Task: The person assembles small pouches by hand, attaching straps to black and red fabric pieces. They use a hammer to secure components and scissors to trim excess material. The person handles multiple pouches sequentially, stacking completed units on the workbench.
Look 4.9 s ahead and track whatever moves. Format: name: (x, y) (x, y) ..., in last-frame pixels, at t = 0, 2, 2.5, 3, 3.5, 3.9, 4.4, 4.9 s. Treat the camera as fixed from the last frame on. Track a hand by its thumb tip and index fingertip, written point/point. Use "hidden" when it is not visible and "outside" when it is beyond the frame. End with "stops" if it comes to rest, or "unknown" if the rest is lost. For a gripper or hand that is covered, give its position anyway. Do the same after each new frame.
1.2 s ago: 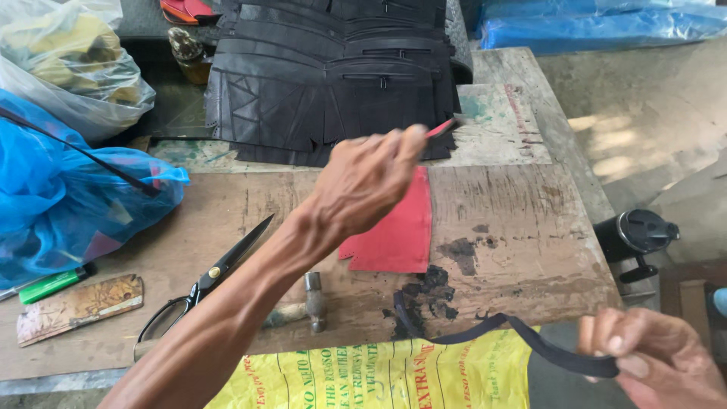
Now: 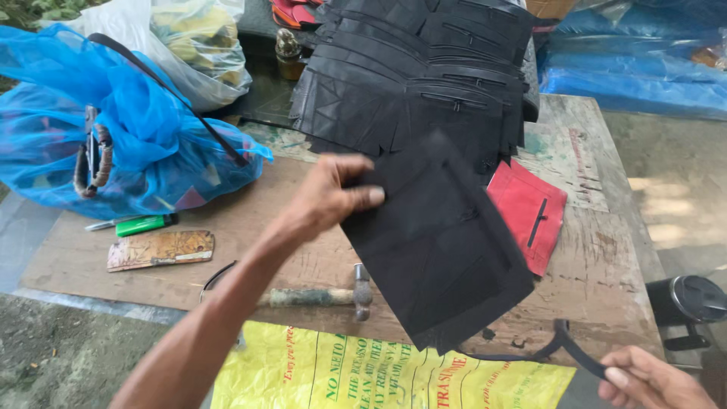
black zippered pouch panel: (437, 241) (310, 285) (313, 273) stops
long black strap: (561, 332) (497, 80) (392, 203) (384, 205) stops
left hand: (383, 200)/(389, 188) (302, 328)/(303, 287) (313, 319)/(309, 283) (319, 318)/(315, 283) (318, 318)/(311, 281) stops
right hand: (611, 373)/(610, 368) (651, 92)/(646, 81) (421, 309)/(415, 291) (412, 314)/(407, 295) (412, 315)/(406, 297) (429, 308)/(405, 295) (416, 317)/(408, 295) (422, 313)/(408, 296)

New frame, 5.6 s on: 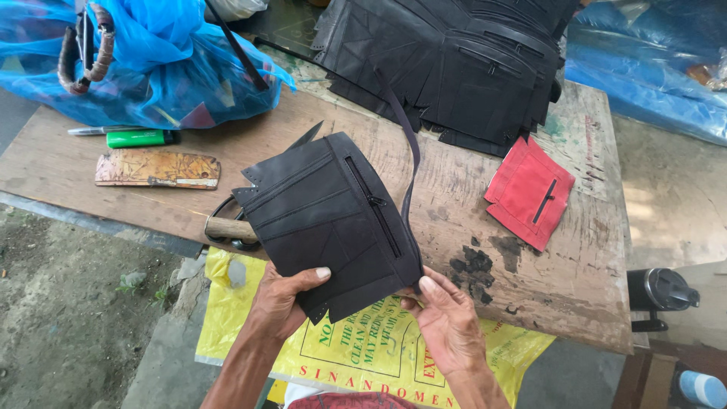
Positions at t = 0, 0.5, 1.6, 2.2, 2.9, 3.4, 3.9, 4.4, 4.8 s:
black zippered pouch panel: (331, 226) (338, 227) (422, 287) (417, 289) (425, 289) (433, 293) (432, 295) (438, 295) (438, 297)
long black strap: (415, 170) (420, 173) (456, 200) (444, 204) (448, 208) (444, 209) (443, 210) (445, 211) (435, 208)
left hand: (324, 274)/(319, 234) (328, 277)/(327, 240) (462, 275)/(477, 267) (465, 274)/(477, 258) (471, 276)/(477, 260) (474, 273)/(480, 257) (472, 271)/(479, 258) (474, 277)/(478, 260) (466, 271)/(470, 256)
right hand: (430, 285)/(421, 268) (431, 282)/(428, 271) (491, 281)/(487, 269) (479, 281)/(480, 265) (480, 280)/(480, 269) (489, 285)/(487, 273) stops

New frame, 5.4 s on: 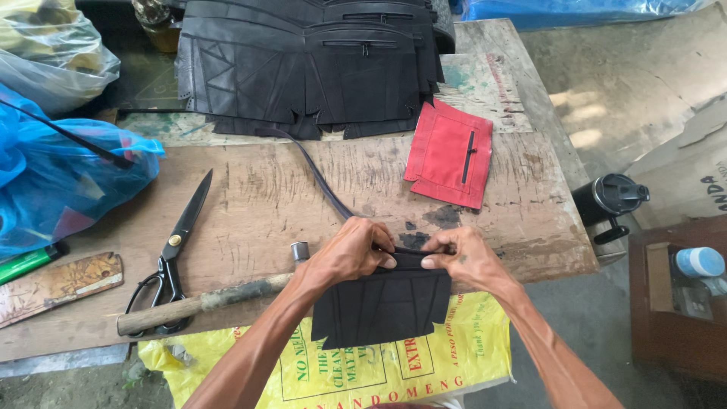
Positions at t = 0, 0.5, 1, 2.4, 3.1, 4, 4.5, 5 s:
black zippered pouch panel: (382, 298) (388, 296) (397, 293) (405, 291) stops
left hand: (389, 263)/(392, 248) (393, 266)/(395, 247) (407, 260)/(410, 242) (394, 260)/(393, 243) (395, 257)/(395, 243) (387, 258)/(387, 243) stops

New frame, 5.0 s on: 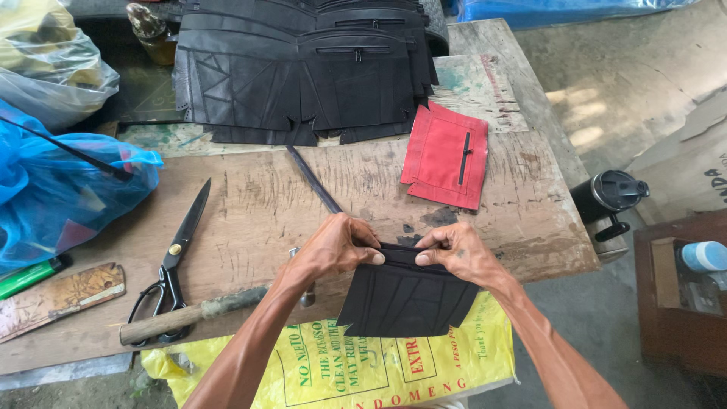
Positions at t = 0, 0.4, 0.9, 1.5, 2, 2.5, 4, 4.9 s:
long black strap: (336, 210) (337, 211) (340, 214) (341, 215) (343, 214) (346, 217) (377, 245) (375, 250)
right hand: (420, 260)/(417, 250) (418, 260)/(416, 252) (410, 261)/(408, 249) (412, 261)/(411, 251) (408, 262)/(404, 250) (409, 262)/(406, 251) (398, 263)/(395, 252) (397, 263)/(398, 252)

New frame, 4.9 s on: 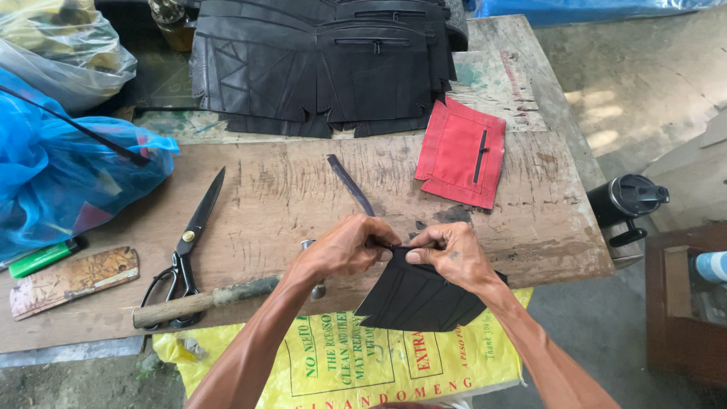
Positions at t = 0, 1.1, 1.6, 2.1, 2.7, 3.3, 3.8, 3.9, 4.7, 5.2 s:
black zippered pouch panel: (426, 290) (427, 300) (422, 297) (413, 289) (421, 284) (424, 280) (435, 281) (443, 277) (455, 259) (449, 268)
long black strap: (389, 244) (389, 250) (394, 247) (379, 232) (381, 230) (369, 225) (371, 227) (383, 220) (405, 208) (401, 212)
wooden-handled hammer: (239, 292) (239, 292) (239, 292) (239, 292) (239, 292) (239, 292) (239, 292) (239, 292) (258, 254) (257, 249)
left hand: (382, 253)/(398, 243) (400, 268)/(393, 260) (397, 260)/(388, 258) (374, 242)/(356, 246) (379, 239)/(372, 238) (366, 236)/(372, 225) (355, 234)/(358, 196) (308, 233)/(294, 186) (244, 303)/(220, 291) (182, 308)/(154, 294)
right hand: (410, 258)/(411, 247) (422, 261)/(424, 256) (431, 263)/(435, 257) (473, 266)/(470, 259) (412, 245)/(411, 217) (384, 231)/(384, 230) (398, 231)/(399, 230) (403, 226)/(401, 225) (426, 214)/(423, 209) (421, 220)/(420, 215)

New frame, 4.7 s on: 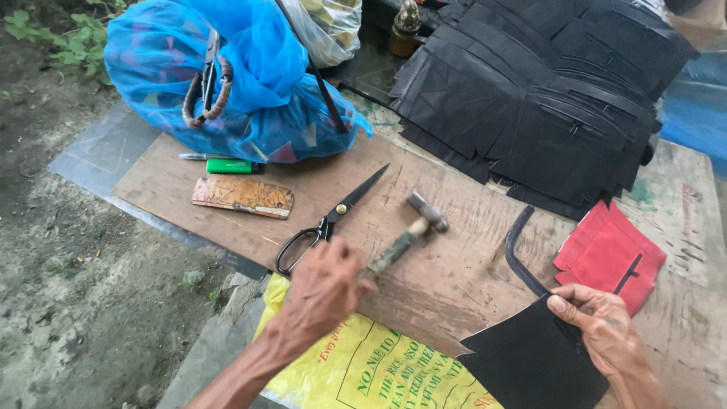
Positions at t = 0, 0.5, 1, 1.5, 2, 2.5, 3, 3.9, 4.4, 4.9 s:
black zippered pouch panel: (540, 358) (533, 363) (549, 381) (550, 388) (544, 384) (542, 384) (516, 364) (497, 352) (614, 393) (614, 393)
long black strap: (536, 286) (533, 289) (564, 305) (579, 314) (577, 312) (573, 314) (529, 303) (488, 288) (566, 295) (566, 295)
wooden-handled hammer: (392, 252) (391, 247) (391, 247) (391, 247) (391, 247) (391, 247) (391, 247) (391, 247) (400, 241) (359, 219)
large black scissors: (340, 209) (341, 205) (406, 309) (482, 385) (485, 383) (483, 386) (321, 220) stops
left hand: (371, 289)/(355, 267) (315, 262)/(303, 238) (376, 394)/(374, 377) outside outside outside (305, 281)/(292, 266) (496, 281)/(511, 276) (435, 234)/(443, 201) (376, 234)/(371, 210)
right hand: (553, 303)/(549, 296) (550, 307)/(547, 301) (591, 323)/(589, 318) (612, 336)/(603, 333) (609, 331)/(600, 331) (603, 332)/(596, 327) (547, 318)/(544, 313) (565, 364)/(574, 336) (710, 393)/outside (596, 297)/(657, 294)

